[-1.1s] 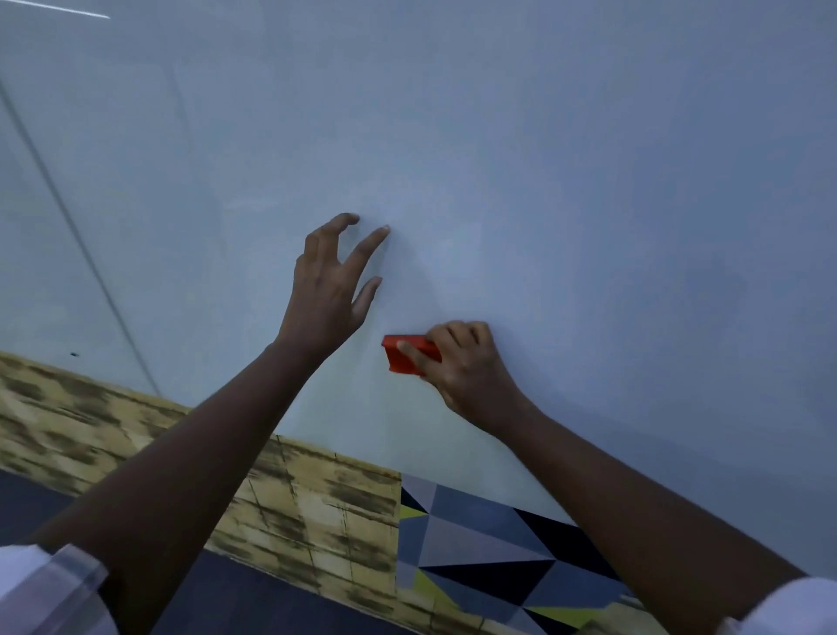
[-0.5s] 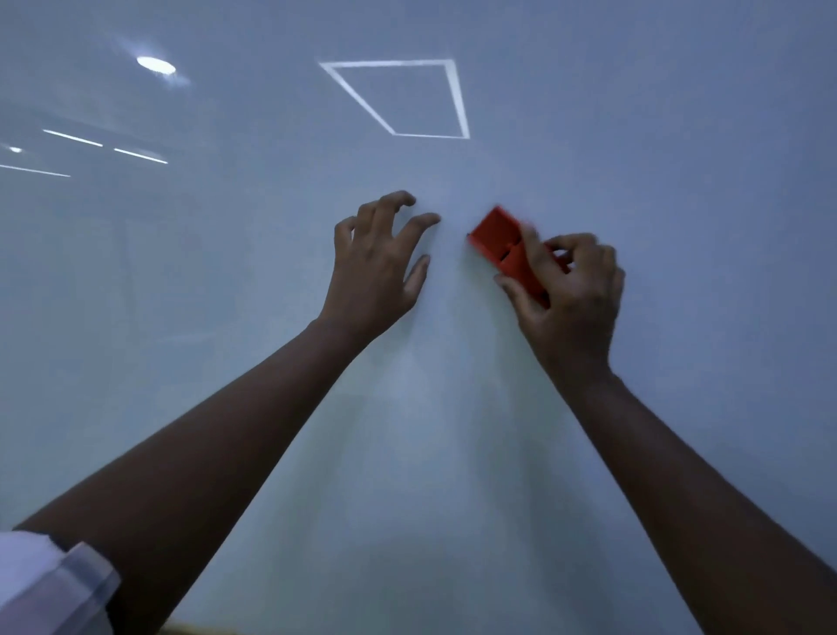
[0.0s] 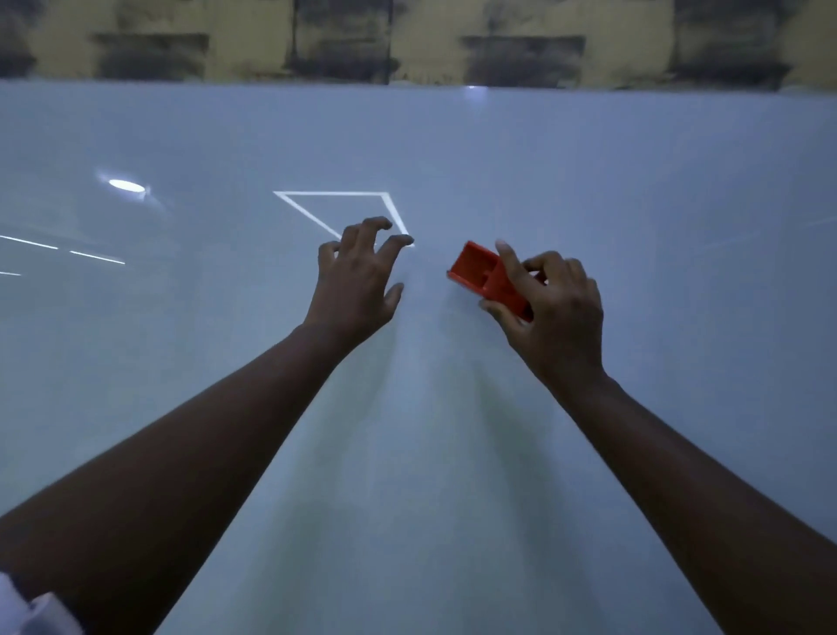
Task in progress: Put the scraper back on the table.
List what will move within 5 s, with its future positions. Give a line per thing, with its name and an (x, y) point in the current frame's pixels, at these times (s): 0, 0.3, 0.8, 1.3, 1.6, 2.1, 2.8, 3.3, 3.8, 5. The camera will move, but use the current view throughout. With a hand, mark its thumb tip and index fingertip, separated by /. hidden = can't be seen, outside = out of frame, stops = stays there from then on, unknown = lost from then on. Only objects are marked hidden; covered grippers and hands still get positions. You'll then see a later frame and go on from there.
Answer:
red plastic scraper: (494, 280) (545, 246) (549, 173) (275, 121) outside outside hidden hidden hidden hidden
left hand: (394, 289)/(398, 242) (457, 254)/(446, 188) (455, 203)/(425, 106) (126, 181)/(50, 42) outside unknown
right hand: (492, 301)/(513, 242) (545, 267)/(569, 206) (551, 207)/(568, 142) (273, 178)/(278, 89) outside outside unknown

